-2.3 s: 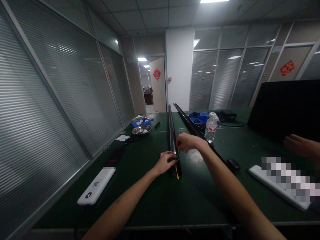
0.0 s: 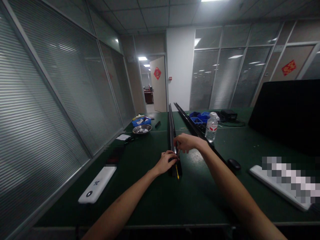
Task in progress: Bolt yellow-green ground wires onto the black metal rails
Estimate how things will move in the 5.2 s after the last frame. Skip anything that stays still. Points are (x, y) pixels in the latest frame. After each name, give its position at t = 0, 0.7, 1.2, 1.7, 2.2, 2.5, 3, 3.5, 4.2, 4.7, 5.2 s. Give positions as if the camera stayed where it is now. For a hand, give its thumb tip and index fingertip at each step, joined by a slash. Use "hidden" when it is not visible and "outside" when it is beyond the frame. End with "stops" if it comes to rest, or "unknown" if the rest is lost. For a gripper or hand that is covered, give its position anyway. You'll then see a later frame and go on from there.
right hand: (180, 148)/(174, 148) (181, 149)/(179, 151) (178, 149)/(177, 150) (178, 150)/(177, 151) (177, 150)/(176, 151) (178, 151)/(177, 152) (177, 149)/(176, 151) (178, 156)/(176, 158) (180, 152)/(180, 159) stops

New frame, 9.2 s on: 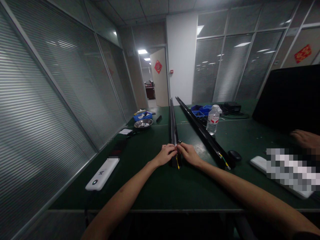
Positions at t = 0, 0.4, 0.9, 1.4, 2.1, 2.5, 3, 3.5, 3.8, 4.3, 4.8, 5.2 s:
yellow-green ground wire: (178, 162) (177, 162) (177, 162) (177, 162) (177, 161) (176, 159) (175, 156) (174, 154) stops
left hand: (177, 152)/(179, 153) (177, 152)/(179, 153) (176, 152)/(178, 153) (177, 152)/(178, 153) (173, 148)/(177, 149) (173, 150)/(178, 152) (172, 148)/(177, 148) (171, 150)/(178, 146) stops

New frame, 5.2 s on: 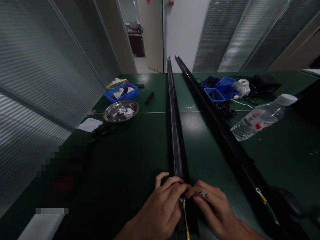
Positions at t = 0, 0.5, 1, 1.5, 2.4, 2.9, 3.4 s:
small metal socket wrench: (202, 195) (203, 203) (205, 196) (206, 197) (204, 202) (203, 203) (205, 194)
left hand: (177, 204)/(194, 197) (177, 203)/(194, 190) (177, 204)/(194, 195) (177, 203)/(193, 193) (177, 205)/(193, 194) (178, 205)/(194, 195) (178, 205)/(192, 198)
right hand: (195, 200)/(187, 200) (200, 201)/(192, 208) (199, 199)/(190, 201) (197, 200)/(189, 200) (195, 203)/(188, 203) (198, 202)/(192, 211) (197, 198)/(189, 201)

